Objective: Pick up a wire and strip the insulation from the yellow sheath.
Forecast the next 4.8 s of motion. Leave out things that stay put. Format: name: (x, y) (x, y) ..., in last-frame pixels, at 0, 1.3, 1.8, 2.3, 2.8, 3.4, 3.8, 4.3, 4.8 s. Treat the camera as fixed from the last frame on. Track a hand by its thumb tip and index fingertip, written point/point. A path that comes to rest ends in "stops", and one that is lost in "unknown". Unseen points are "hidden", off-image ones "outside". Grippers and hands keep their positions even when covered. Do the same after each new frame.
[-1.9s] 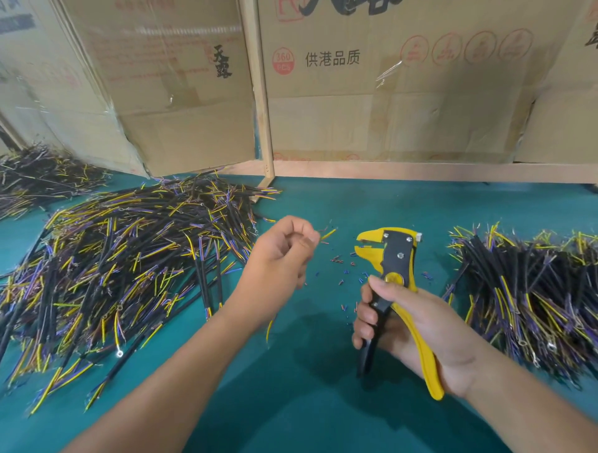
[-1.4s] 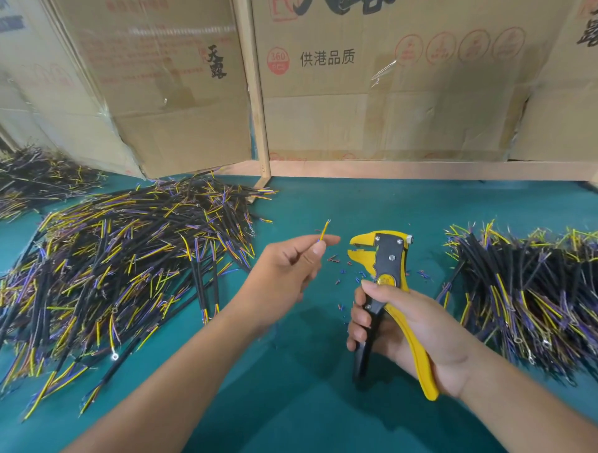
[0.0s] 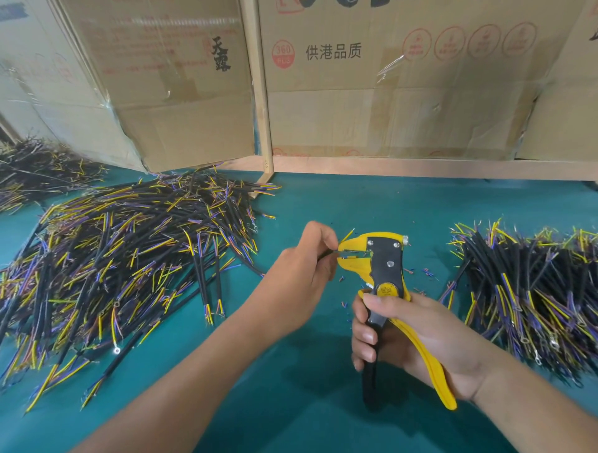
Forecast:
yellow and black wire stripper: (387, 292) (394, 283) (388, 291) (384, 299) (380, 288) stops
black sleeved wire with yellow and purple ends: (322, 256) (298, 251) (375, 246) hidden hidden hidden hidden hidden hidden
black sleeved wire with yellow and purple ends: (218, 275) (218, 275) (218, 275) (218, 275) (216, 282) (293, 261) (305, 263) stops
left hand: (331, 254)/(331, 252) (317, 232)/(317, 250) (382, 223)/(394, 216) (464, 193)/(459, 203) (220, 254)/(201, 262) (300, 243)/(295, 252) (312, 250)/(304, 249) (312, 248)/(305, 249) (307, 242)/(306, 222)
right hand: (358, 303)/(358, 321) (377, 268)/(354, 287) (368, 273)/(357, 295) (363, 277)/(355, 295) stops

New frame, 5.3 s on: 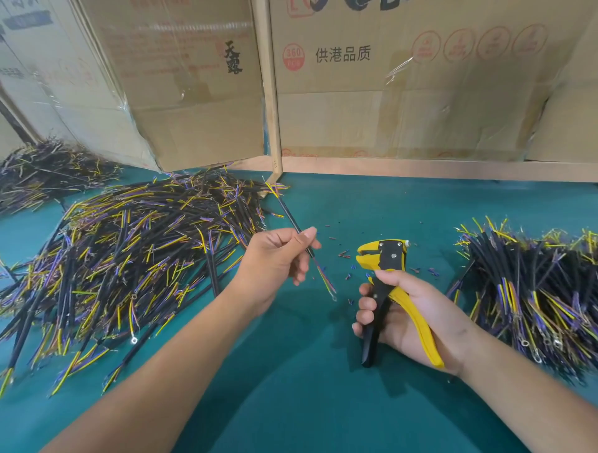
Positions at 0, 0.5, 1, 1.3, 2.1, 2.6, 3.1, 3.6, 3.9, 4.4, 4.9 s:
black sleeved wire with yellow and purple ends: (302, 239) (299, 238) (289, 247) (296, 247) (304, 249) (306, 253) (309, 258) stops
left hand: (311, 230)/(315, 252) (307, 220)/(325, 221) (289, 219)/(295, 217) (316, 225)/(328, 224) (320, 231)/(328, 223) (327, 240)/(339, 237) (335, 246)/(341, 246) (338, 245)/(340, 250) stops
right hand: (369, 274)/(359, 291) (369, 277)/(358, 296) (368, 275)/(358, 295) (369, 276)/(358, 296) (369, 274)/(356, 293) (365, 291)/(350, 304) (366, 292)/(349, 306) (368, 271)/(355, 312) (368, 271)/(352, 312) stops

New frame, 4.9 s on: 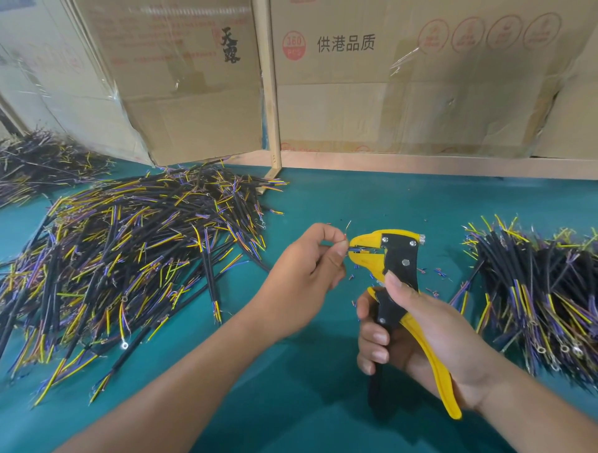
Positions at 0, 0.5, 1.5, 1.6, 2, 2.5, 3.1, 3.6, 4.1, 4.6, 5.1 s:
yellow and black wire stripper: (397, 292) (401, 289) (400, 292) (400, 292) (405, 287) (402, 290) (405, 288) (404, 290) (403, 292) (410, 291) (411, 282)
right hand: (379, 276)/(356, 318) (391, 275)/(357, 310) (384, 276)/(356, 316) (383, 278)/(355, 316) (383, 276)/(368, 309) (389, 284)/(355, 313) (397, 270)/(359, 310) unknown

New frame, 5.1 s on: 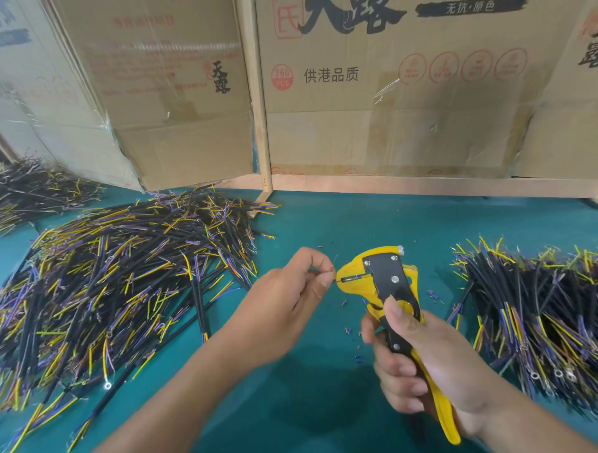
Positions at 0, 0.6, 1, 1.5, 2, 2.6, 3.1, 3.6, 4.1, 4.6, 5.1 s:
yellow and black wire stripper: (402, 313) (411, 301) (389, 307) (385, 318) (383, 322) (395, 324) (390, 330) (398, 319) (394, 319) (456, 280) (389, 313)
black sleeved wire with yellow and purple ends: (302, 291) (254, 265) (278, 274) (298, 284) (302, 289) (308, 292) (301, 295) (299, 297) (286, 299) (204, 250) (270, 277)
left hand: (331, 275)/(328, 281) (280, 242)/(278, 249) (302, 259)/(308, 255) (319, 273)/(328, 268) (327, 278)/(330, 272) (334, 283)/(335, 270) (326, 268)/(327, 281) (333, 269)/(316, 300) (323, 270)/(305, 292) (241, 225)/(245, 258) (296, 256)/(299, 270)
right hand: (391, 306)/(364, 342) (395, 306)/(362, 310) (362, 325)/(338, 308) (362, 333)/(332, 314) (355, 333)/(333, 326) (361, 328)/(356, 350) (359, 342)/(358, 366) (366, 317)/(387, 358) (365, 324)/(381, 363) (419, 290)/(422, 319) (370, 315)/(342, 330)

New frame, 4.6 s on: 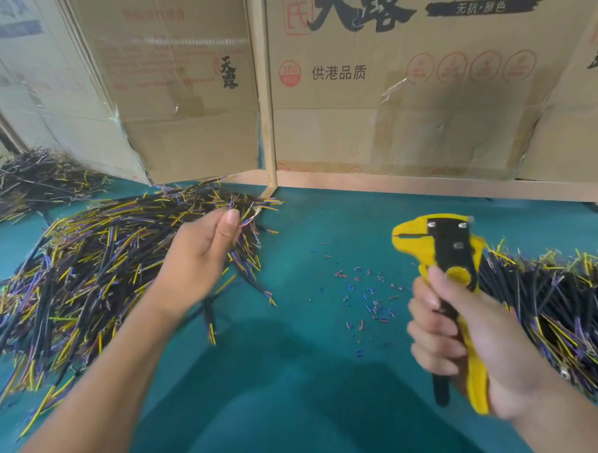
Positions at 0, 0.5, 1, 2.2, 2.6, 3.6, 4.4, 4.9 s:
yellow and black wire stripper: (457, 279) (391, 310) (391, 307) hidden (389, 320) (384, 309) stops
black sleeved wire with yellow and purple ends: (213, 245) (276, 273) (290, 275) hidden hidden hidden hidden hidden
black sleeved wire with yellow and purple ends: (206, 304) (206, 304) (206, 304) (206, 304) (206, 304) (218, 304) (294, 301) (260, 270)
left hand: (248, 222)/(252, 253) (302, 252)/(304, 267) (310, 266)/(311, 266) unknown
right hand: (421, 288)/(422, 316) (372, 311)/(344, 325) (373, 305)/(346, 319) unknown

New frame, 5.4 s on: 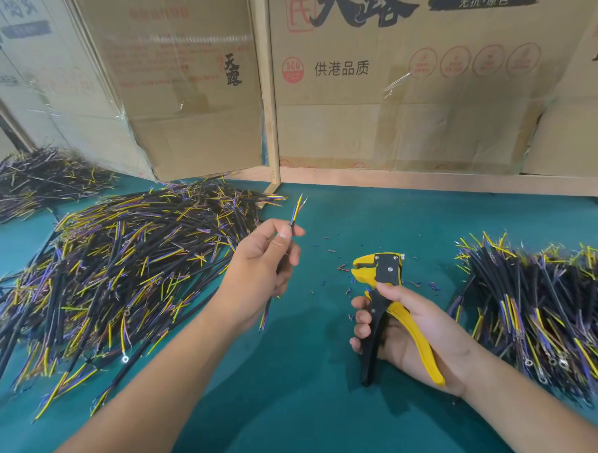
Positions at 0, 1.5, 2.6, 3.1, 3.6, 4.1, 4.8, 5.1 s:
black sleeved wire with yellow and purple ends: (280, 262) (277, 257) (283, 261) (287, 261) (304, 270) (308, 271) (317, 276) (315, 276)
left hand: (285, 227)/(300, 235) (300, 231)/(299, 235) (308, 244)/(314, 245) (311, 248)/(318, 255) (324, 258)/(336, 256) (328, 262)/(336, 259) (329, 268)/(338, 258) (334, 263)/(333, 253)
right hand: (369, 288)/(347, 308) (369, 289)/(348, 308) (370, 289)/(349, 308) (370, 290)/(349, 305) (365, 319)/(343, 324) (362, 321)/(346, 328) (361, 311)/(350, 329) (363, 309)/(351, 329)

